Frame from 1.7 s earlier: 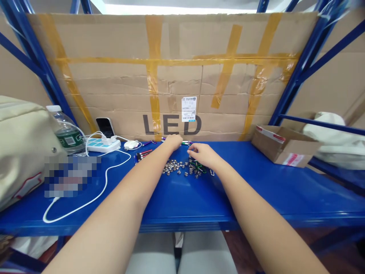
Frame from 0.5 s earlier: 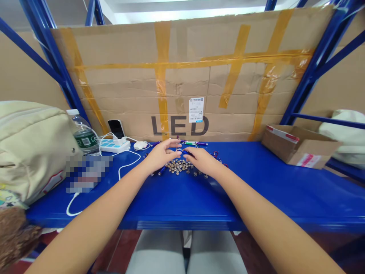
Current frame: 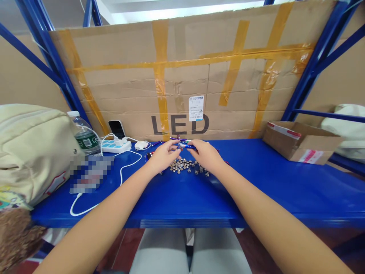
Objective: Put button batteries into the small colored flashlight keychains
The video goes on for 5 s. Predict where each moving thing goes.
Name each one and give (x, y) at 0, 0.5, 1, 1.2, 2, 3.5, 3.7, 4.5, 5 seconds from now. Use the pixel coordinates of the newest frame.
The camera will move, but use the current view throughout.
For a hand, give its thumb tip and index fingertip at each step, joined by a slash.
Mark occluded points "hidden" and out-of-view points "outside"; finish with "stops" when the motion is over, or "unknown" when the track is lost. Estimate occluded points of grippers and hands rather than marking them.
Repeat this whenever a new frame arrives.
blue flashlight keychain: (184, 146) (184, 145) (184, 147) (183, 147) (179, 143) (182, 149) (182, 149) (202, 137) (224, 137)
left hand: (180, 150)/(182, 142) (176, 148)/(179, 141) (173, 146)/(178, 141) (176, 150)/(178, 144) (179, 147)/(181, 149) (175, 148)/(170, 152) (175, 147)/(173, 153) (193, 130)/(196, 142) (213, 141)/(212, 151)
right hand: (189, 149)/(186, 148) (188, 149)/(185, 149) (186, 150)/(186, 155) (185, 151)/(185, 156) (185, 148)/(181, 151) (182, 155)/(184, 158) (183, 155)/(183, 157) (203, 144)/(197, 144) (225, 139)/(220, 140)

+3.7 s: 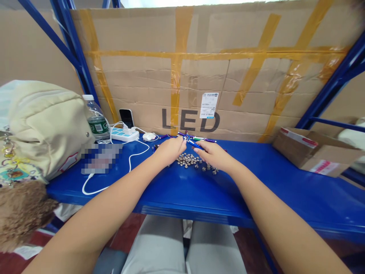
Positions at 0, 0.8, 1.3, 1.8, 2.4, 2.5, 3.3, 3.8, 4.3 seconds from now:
blue flashlight keychain: (193, 144) (215, 133) (236, 136) (225, 140) (205, 142) (204, 143) (204, 147) (200, 145) (200, 143)
left hand: (186, 141)/(182, 146) (206, 126)/(208, 138) (224, 139)/(222, 149) (216, 144)/(213, 139) (201, 144)/(202, 142) (200, 144)/(201, 143) (200, 146)/(198, 147) (197, 139)/(191, 151) (196, 139)/(192, 149)
right hand: (194, 149)/(193, 151) (216, 140)/(209, 140) (237, 139)/(231, 139) (223, 143)/(223, 146) (208, 145)/(207, 153) (207, 146)/(207, 153) (206, 147)/(206, 156) (202, 148)/(200, 152) (199, 147)/(197, 149)

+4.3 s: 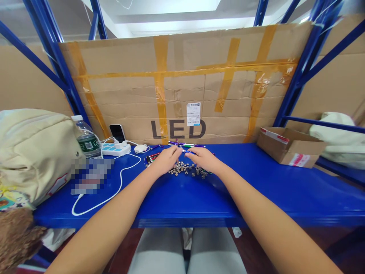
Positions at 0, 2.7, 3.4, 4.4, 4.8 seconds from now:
blue flashlight keychain: (186, 151) (200, 148) (193, 151) (189, 163) (191, 162)
right hand: (185, 154)/(184, 157) (197, 149)/(199, 154) (191, 154)/(196, 159) (187, 165)/(187, 166) (188, 165)/(187, 165)

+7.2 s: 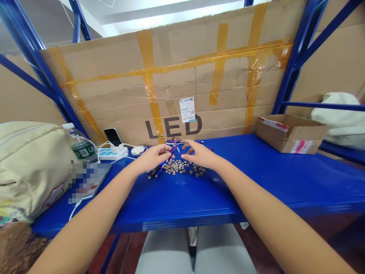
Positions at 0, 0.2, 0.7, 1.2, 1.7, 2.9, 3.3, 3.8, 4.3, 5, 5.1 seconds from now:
purple flashlight with silver end: (172, 152) (173, 156) (176, 157) (176, 157) (175, 154) (176, 154) (175, 153) (175, 157) (170, 157) (180, 160) (179, 160)
left hand: (171, 154)/(174, 154) (172, 158)/(177, 157) (172, 157)/(178, 156) (175, 157)/(178, 154) (173, 156)/(177, 153) (175, 154)/(179, 152) (175, 155)/(179, 152) (177, 160)/(181, 156) (173, 157)/(176, 152) (177, 161)/(181, 157) (178, 161)/(181, 158)
right hand: (182, 156)/(179, 143) (179, 157)/(174, 150) (180, 151)/(183, 159) (178, 154)/(183, 163) (176, 157)/(179, 160) (179, 158)/(184, 162) (180, 155)/(185, 162) (181, 151)/(185, 157) (208, 158)/(214, 161) (181, 159)/(186, 163) (182, 160)/(186, 162)

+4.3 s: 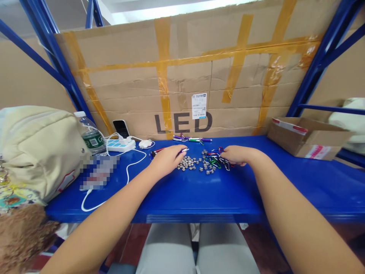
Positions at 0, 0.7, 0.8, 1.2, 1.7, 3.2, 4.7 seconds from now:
purple flashlight with silver end: (182, 152) (192, 156) (191, 156) (190, 154) (184, 155) hidden hidden
left hand: (185, 152)/(188, 148) (190, 156)/(193, 153) (190, 157)/(193, 154) (192, 156)/(191, 156) (187, 154)/(190, 157) (175, 159)/(180, 158) (179, 158)/(179, 157)
right hand: (219, 156)/(225, 159) (193, 155)/(198, 159) (194, 156)/(199, 158) (192, 152)/(199, 157) (192, 148)/(197, 155) (218, 171)/(226, 170) (209, 172)/(218, 170)

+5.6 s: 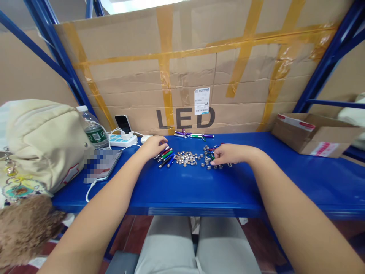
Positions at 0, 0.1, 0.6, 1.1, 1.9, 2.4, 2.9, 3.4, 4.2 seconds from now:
purple flashlight keychain with clip: (180, 134) (180, 134) (184, 133) (187, 128) (190, 144) (193, 142) (194, 141) (193, 144) hidden
white wireless earbud: hidden hidden hidden hidden hidden hidden (150, 169) (142, 166) (131, 161)
left hand: (166, 145)/(167, 144) (165, 142)/(167, 142) (180, 133)/(182, 132) (184, 130)/(184, 130) unknown
right hand: (211, 164)/(221, 164) (211, 164)/(221, 163) (209, 156)/(220, 158) (206, 143)/(206, 139) (193, 146)/(198, 149) (196, 144)/(201, 147) (198, 143)/(202, 147) (196, 145)/(201, 149) (192, 152)/(196, 155)

